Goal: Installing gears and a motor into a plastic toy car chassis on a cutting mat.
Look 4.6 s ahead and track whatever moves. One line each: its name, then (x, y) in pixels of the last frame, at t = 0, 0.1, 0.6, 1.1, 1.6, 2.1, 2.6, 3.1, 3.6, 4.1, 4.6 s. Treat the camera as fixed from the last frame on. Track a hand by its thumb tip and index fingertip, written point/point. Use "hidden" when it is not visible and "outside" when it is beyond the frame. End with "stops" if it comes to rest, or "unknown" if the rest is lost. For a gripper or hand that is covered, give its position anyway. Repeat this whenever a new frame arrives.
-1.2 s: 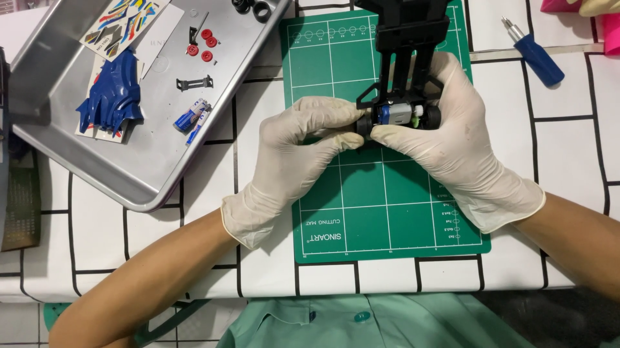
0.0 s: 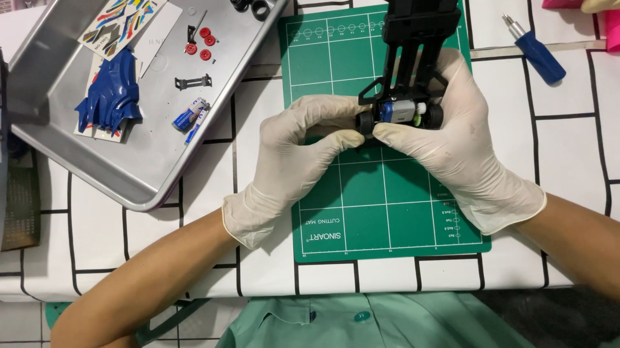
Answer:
black toy car chassis with motor and wheels: (411, 64) (411, 66) (403, 71) (406, 71) (392, 66) (383, 66) (385, 68) (383, 64) (384, 72) stops
left hand: (361, 141)/(354, 108) (361, 140)/(354, 106) (363, 149)/(352, 127) (365, 148)/(355, 123) (353, 127)/(356, 99) (348, 124)/(353, 101) (349, 120)/(356, 107) (357, 127)/(342, 103) (349, 127)/(342, 111) stops
right hand: (374, 128)/(407, 58) (375, 129)/(407, 59) (372, 135)/(400, 60) (371, 134)/(402, 60) (385, 110)/(385, 61) (401, 98)/(374, 72) (394, 117)/(369, 82) (393, 110)/(373, 83) (393, 124)/(368, 91) (394, 129)/(372, 93) (394, 128)/(375, 100)

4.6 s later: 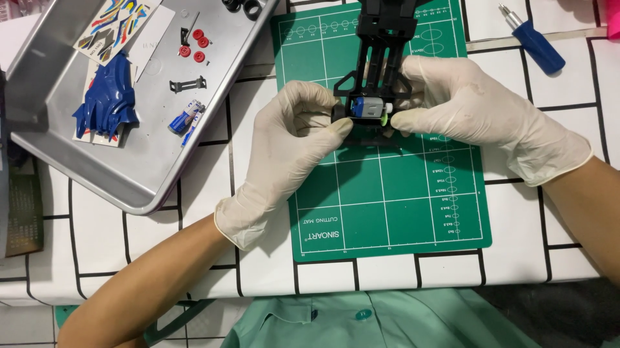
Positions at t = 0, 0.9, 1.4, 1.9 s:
black toy car chassis with motor and wheels: (380, 66) (374, 64) (363, 81) (357, 80)
left hand: (349, 122)/(332, 105) (347, 117)/(348, 93) (338, 109)/(351, 106) (333, 108)/(347, 107)
right hand: (391, 122)/(371, 94) (389, 112)/(370, 94) (389, 116)/(366, 82) (394, 98)/(371, 77)

